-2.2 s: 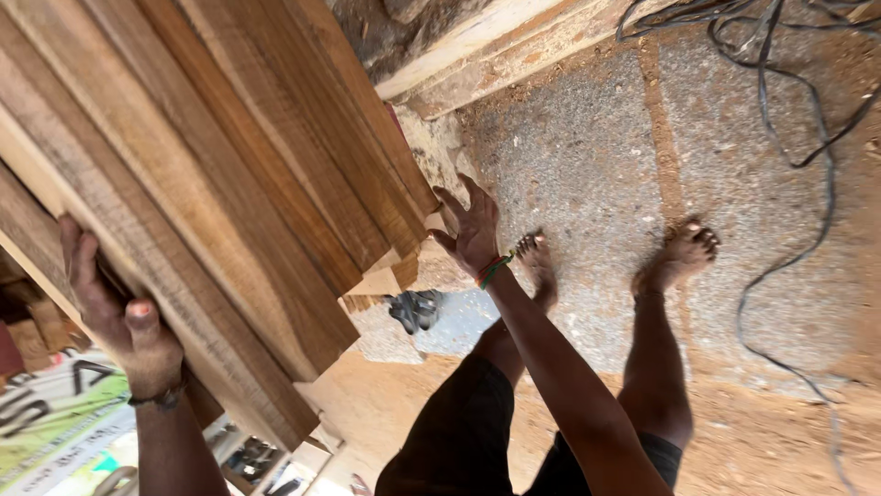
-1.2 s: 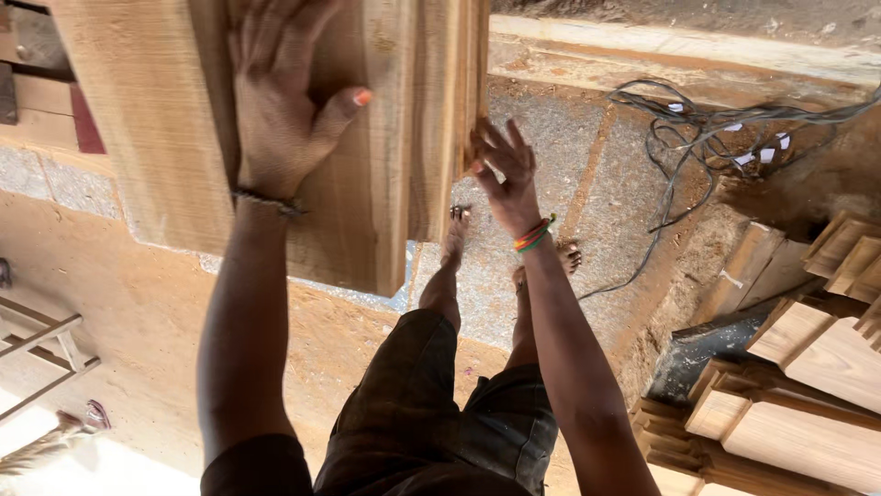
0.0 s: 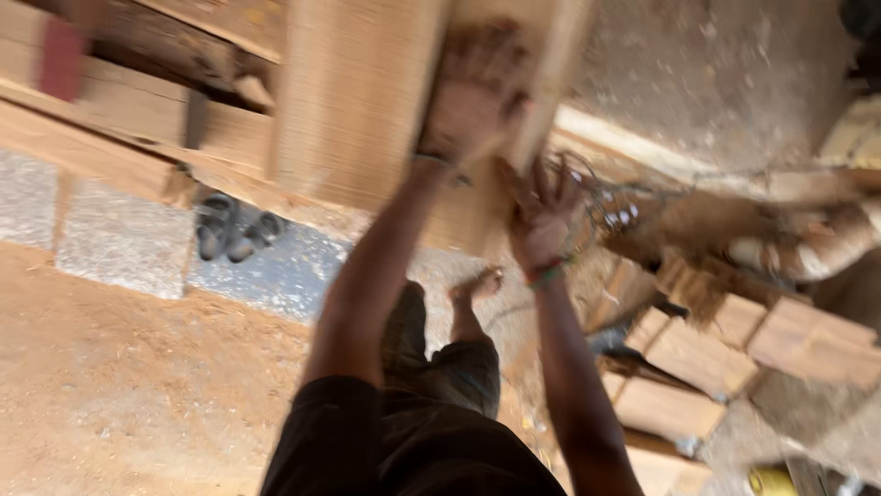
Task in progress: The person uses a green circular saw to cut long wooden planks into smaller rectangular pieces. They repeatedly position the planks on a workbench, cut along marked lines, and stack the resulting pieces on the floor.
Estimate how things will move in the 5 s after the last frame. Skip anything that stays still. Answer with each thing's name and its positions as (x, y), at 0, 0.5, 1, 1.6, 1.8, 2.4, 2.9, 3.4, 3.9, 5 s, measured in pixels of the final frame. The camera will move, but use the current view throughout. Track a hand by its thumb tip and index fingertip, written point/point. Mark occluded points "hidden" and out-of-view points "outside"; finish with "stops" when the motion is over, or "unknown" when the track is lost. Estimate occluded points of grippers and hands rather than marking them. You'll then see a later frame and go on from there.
left hand: (530, 96)/(519, 48) (540, 131)/(531, 59) (512, 162)/(516, 72) (501, 226)/(504, 161) (444, 296)/(442, 260) (340, 375)/(327, 345) (389, 356)/(379, 328) (415, 445)/(415, 417) outside outside
right hand: (520, 181)/(505, 159) (523, 224)/(512, 175) (495, 322)/(515, 300) outside outside outside outside outside outside outside

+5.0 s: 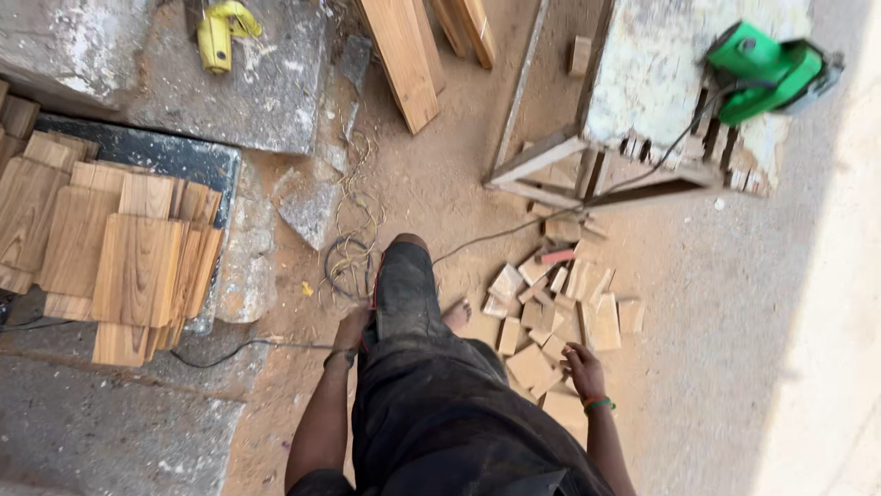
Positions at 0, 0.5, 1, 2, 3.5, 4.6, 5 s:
long chalk-marked wooden plank: (395, 48) (395, 48) outside (500, 127) (520, 35) (581, 101) (602, 85)
left hand: (378, 302)/(374, 307) (357, 129)/(334, 126) outside (516, 108)/(513, 94) (513, 23)/(519, 28) (585, 117)/(558, 121) (612, 97)/(580, 92)
right hand: (565, 341)/(562, 338) (480, 145)/(479, 139) (484, 63)/(490, 67) (582, 70)/(558, 85) (545, 217)/(543, 234) (611, 254)/(597, 266) (629, 243)/(597, 262)

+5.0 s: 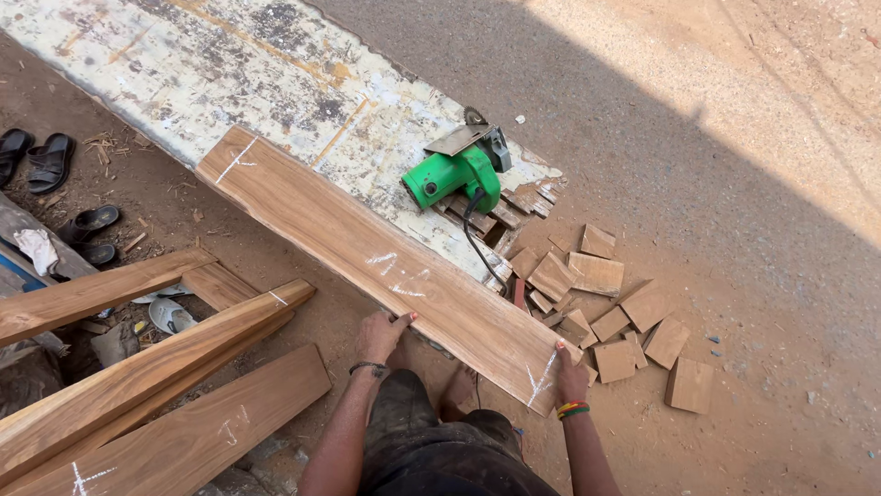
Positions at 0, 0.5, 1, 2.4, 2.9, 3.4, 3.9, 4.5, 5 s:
long chalk-marked wooden plank: (385, 269) (362, 241) (355, 239) (349, 239) (349, 239) (349, 239) (349, 239) (342, 232) (378, 235)
green circular saw: (461, 171) (461, 171) (461, 171) (461, 171) (452, 156) (567, 191) (640, 389) (588, 433) (601, 430)
left hand: (416, 314)/(397, 335) (386, 288)/(366, 307) (415, 301)/(407, 280) (476, 255)/(488, 214) (484, 191)/(482, 184) (563, 262)/(551, 247) (585, 429)/(604, 394) (542, 327)/(510, 313) (583, 321)/(544, 314)
right hand: (560, 338)/(564, 361) (533, 308)/(542, 320) (532, 311)/(539, 316) (537, 238)/(516, 247) (500, 203)/(469, 202) (618, 235)/(587, 220) (687, 406)/(664, 410) (579, 424)/(580, 430) (614, 436)/(637, 437)

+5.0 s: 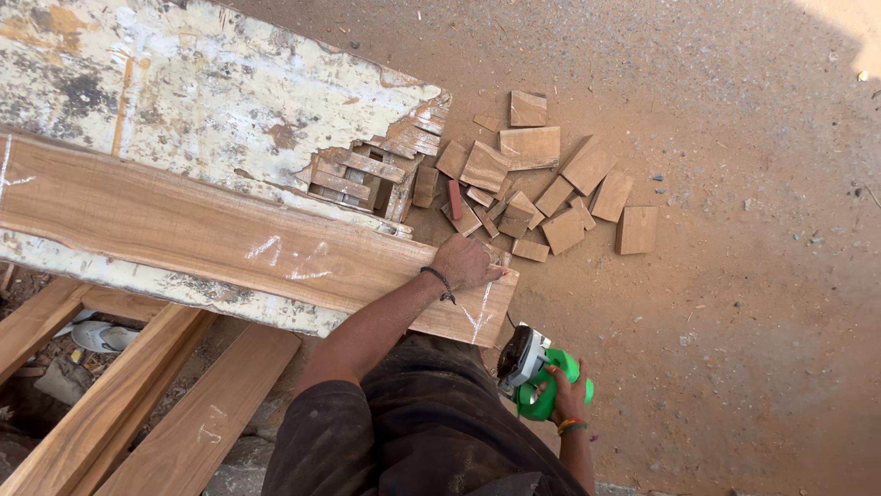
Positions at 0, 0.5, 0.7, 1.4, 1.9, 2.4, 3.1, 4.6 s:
long chalk-marked wooden plank: (248, 245) (229, 236) (227, 236) (225, 231) (232, 228) (223, 217) (233, 227) (221, 225)
green circular saw: (541, 375) (556, 339) (541, 349) (537, 356) (526, 372) (446, 445) (441, 431) (440, 382)
left hand: (506, 274)/(466, 273) (474, 265)/(456, 252) (437, 269)/(425, 239) (416, 264)/(401, 238) (423, 268)/(397, 229) (424, 264)/(400, 229) (430, 270)/(405, 237) (421, 268)/(402, 235)
right hand: (557, 365)/(582, 352) (590, 357)/(601, 335) (595, 356)/(587, 337) (559, 349)/(572, 333) (548, 379)/(560, 361) (505, 455)/(524, 427) (474, 424)/(493, 403) (499, 367)/(515, 345)

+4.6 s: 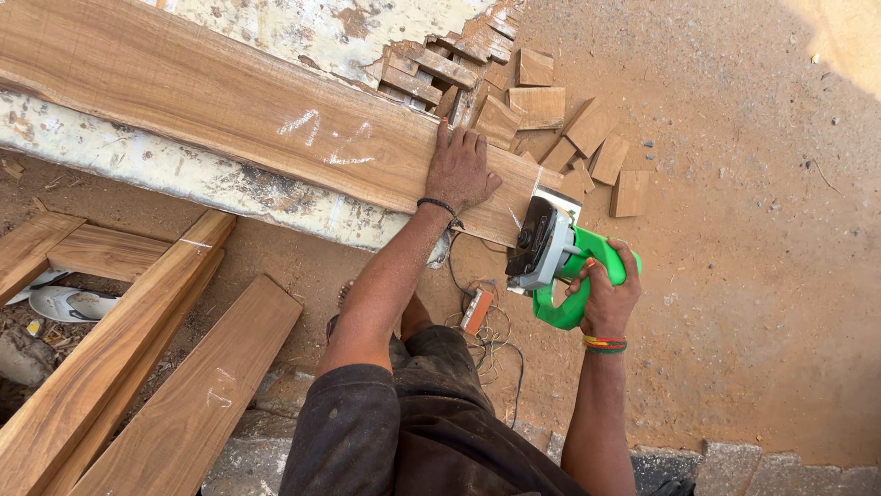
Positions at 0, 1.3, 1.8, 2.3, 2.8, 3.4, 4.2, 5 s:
long chalk-marked wooden plank: (275, 117) (244, 106) (237, 104) (243, 112) (210, 143) (225, 140) (151, 156) (194, 83)
green circular saw: (564, 258) (598, 155) (620, 235) (613, 278) (597, 256) (585, 257) (579, 253) (552, 305)
left hand: (497, 172)/(475, 139) (496, 164)/(475, 133) (488, 161)/(471, 131) (474, 183)/(464, 156) (406, 214)/(406, 186) (382, 278)/(396, 263) (246, 363)/(232, 357) outside
right hand: (591, 263)/(607, 240) (628, 154)/(647, 131) (659, 229)/(671, 211) (647, 268)/(656, 256) (632, 225)/(637, 220) (612, 234)/(625, 213) (603, 230)/(611, 218) (583, 293)/(596, 288)

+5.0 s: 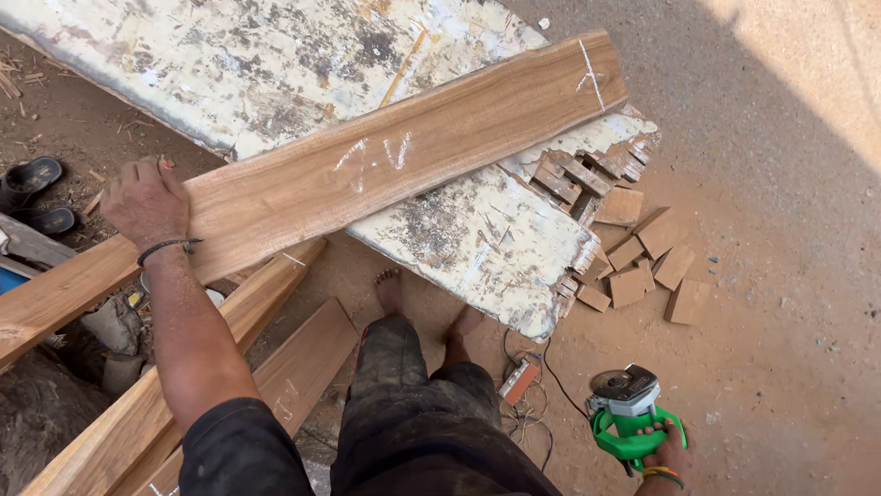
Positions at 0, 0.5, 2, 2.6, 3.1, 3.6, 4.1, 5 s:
long chalk-marked wooden plank: (385, 154) (402, 157) (485, 233) (449, 194) (467, 227) (473, 223) (440, 213) (437, 207)
green circular saw: (633, 413) (620, 433) (636, 428) (626, 410) (603, 421) (622, 431) (641, 454) (635, 428)
left hand: (162, 174)/(154, 175) (368, 118)/(342, 103) (512, 214)/(501, 194) (519, 210)/(505, 175) (600, 293)/(574, 256) (592, 270)/(573, 240) (591, 271)/(576, 229) (599, 283)/(585, 240)
right hand: (670, 411)/(682, 408) (660, 437)/(674, 431) (667, 424)/(669, 417) (690, 420)/(671, 396) (625, 410)/(634, 402) (643, 428)/(659, 422) (666, 463)/(681, 444) (656, 435)/(679, 421)

